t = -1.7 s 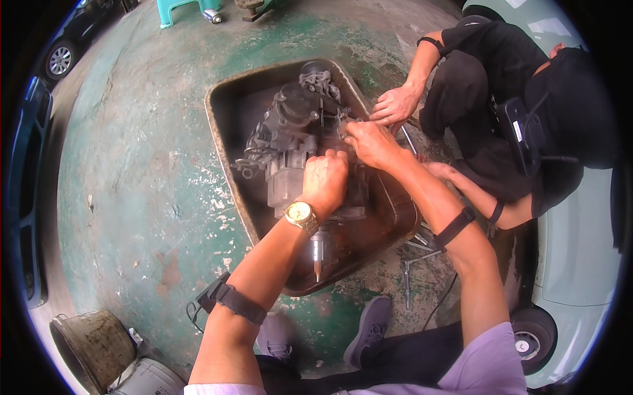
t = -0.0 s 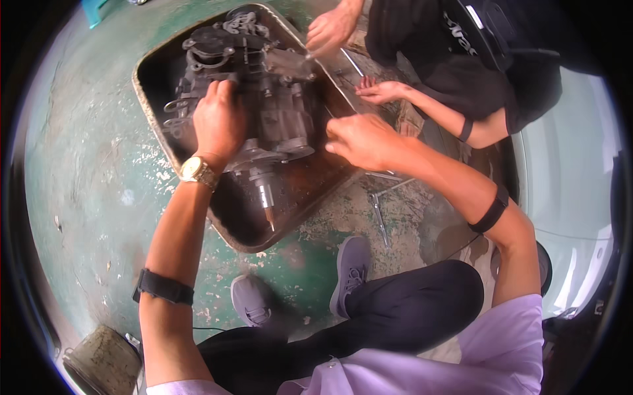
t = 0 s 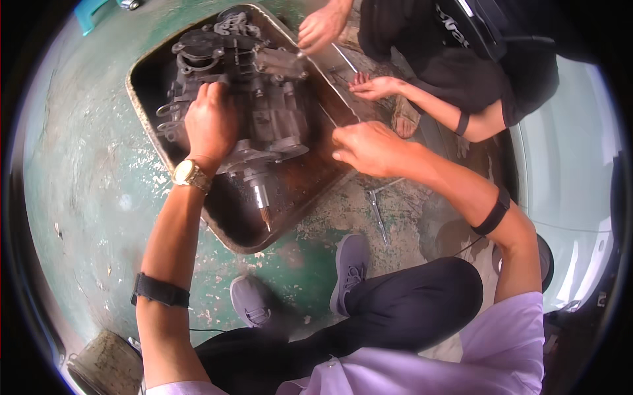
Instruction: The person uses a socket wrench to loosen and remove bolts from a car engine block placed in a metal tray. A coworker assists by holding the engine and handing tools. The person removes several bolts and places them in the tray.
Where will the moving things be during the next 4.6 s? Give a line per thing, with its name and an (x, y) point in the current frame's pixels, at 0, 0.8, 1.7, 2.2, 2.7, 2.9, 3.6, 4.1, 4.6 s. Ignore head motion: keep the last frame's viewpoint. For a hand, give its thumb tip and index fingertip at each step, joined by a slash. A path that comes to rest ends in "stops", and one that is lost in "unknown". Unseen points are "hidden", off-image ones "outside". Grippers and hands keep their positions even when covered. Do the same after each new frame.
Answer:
long chrome socket extension: (375, 172) (371, 174) (323, 136) (275, 133) (272, 133) (269, 133) (266, 133) (329, 131) (380, 187)
long thin engine bolt: (327, 118) (392, 151) stops
left hand: (229, 97)/(225, 90) (214, 100)/(211, 95) (234, 97)/(227, 94) (236, 108)/(233, 94) (240, 109)/(234, 92) (238, 109)/(233, 91) (233, 107)/(232, 93) (231, 100)/(227, 90) (249, 103)/(240, 90)
right hand: (337, 151)/(343, 141) (377, 181)/(376, 175) (316, 125)/(325, 131) (272, 124)/(285, 126) (270, 122)/(282, 126) (268, 123)/(279, 128) (267, 119)/(270, 127) (327, 120)/(327, 125) (381, 191)/(380, 188)

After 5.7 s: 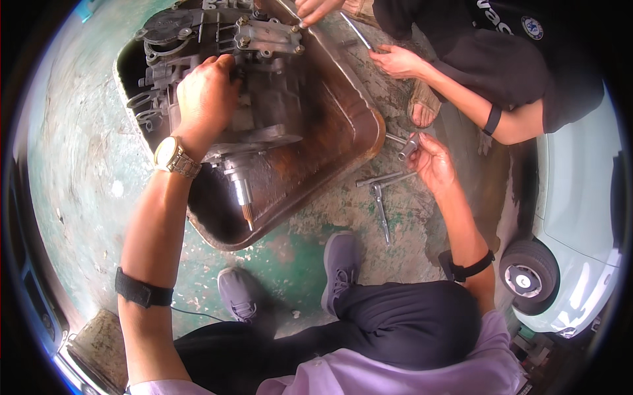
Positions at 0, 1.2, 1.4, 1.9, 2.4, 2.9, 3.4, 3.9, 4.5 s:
short chrome deep socket: (408, 148) (254, 83) (251, 83) (245, 82) (252, 80) (249, 80) (248, 81) (251, 82) (357, 118)
left hand: (236, 79)/(230, 67) (237, 99)/(231, 93) (247, 110)/(241, 108) (240, 107)/(237, 102) (235, 105)/(235, 102) (235, 101)/(235, 94) (259, 125)/(238, 117) (255, 121)/(240, 114) (240, 92)/(235, 83)
right hand: (419, 135)/(410, 135) (267, 95)/(273, 93) (259, 102)/(264, 94) (245, 94)/(248, 94) (252, 93)/(263, 87) (252, 94)/(260, 91) (249, 98)/(260, 91) (247, 98)/(266, 89) (357, 111)/(353, 106)

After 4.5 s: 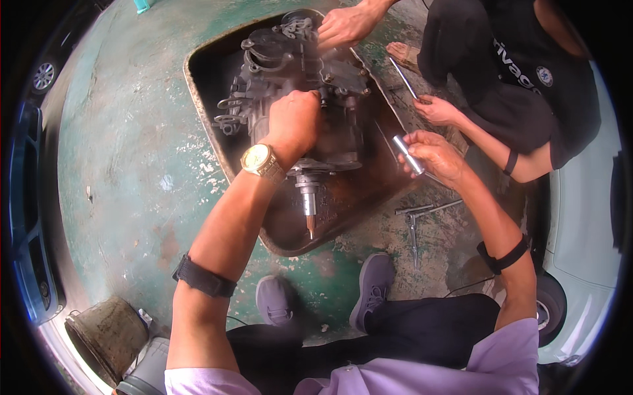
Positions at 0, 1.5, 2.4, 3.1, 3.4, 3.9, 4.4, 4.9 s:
short chrome deep socket: (408, 155) (437, 180) stops
left hand: (317, 118)/(312, 110) (304, 110)/(302, 100) (299, 110)/(299, 105) stops
right hand: (410, 149)/(405, 144) (317, 108)/(332, 109) (323, 106)/(337, 112) (318, 107)/(338, 113) (321, 104)/(335, 109) (324, 104)/(340, 108) (323, 105)/(337, 110) (341, 81)/(347, 73)

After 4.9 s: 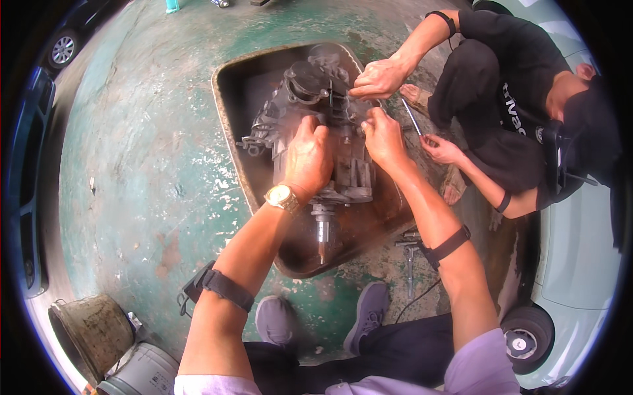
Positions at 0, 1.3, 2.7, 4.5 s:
dark engine casing bolt: (347, 139) (345, 141) (343, 137) (364, 144)
left hand: (324, 145)/(325, 136) (328, 140)/(327, 134) (324, 138)/(324, 135) (341, 146)/(332, 142)
right hand: (362, 120)/(368, 113) (344, 145)/(358, 149) (343, 137)/(353, 146) (361, 149)/(372, 155)

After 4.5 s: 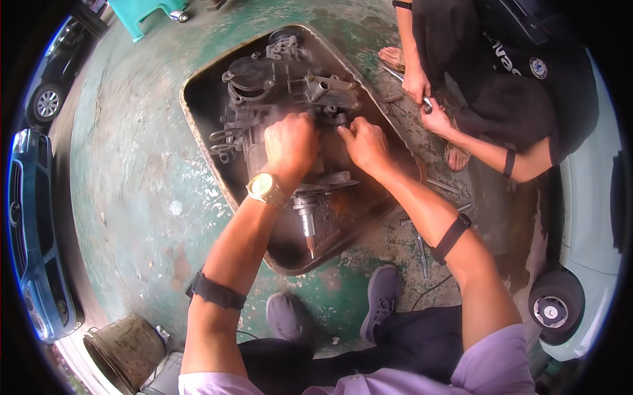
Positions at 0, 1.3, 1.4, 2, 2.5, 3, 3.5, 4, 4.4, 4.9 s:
right hand: (339, 128)/(354, 133) (317, 129)/(324, 128) (317, 129)/(323, 128) (310, 122)/(324, 128) (315, 131)/(323, 128) (314, 120)/(327, 128) (314, 122)/(327, 125) (312, 119)/(328, 126) (310, 120)/(330, 127) (316, 117)/(330, 126)

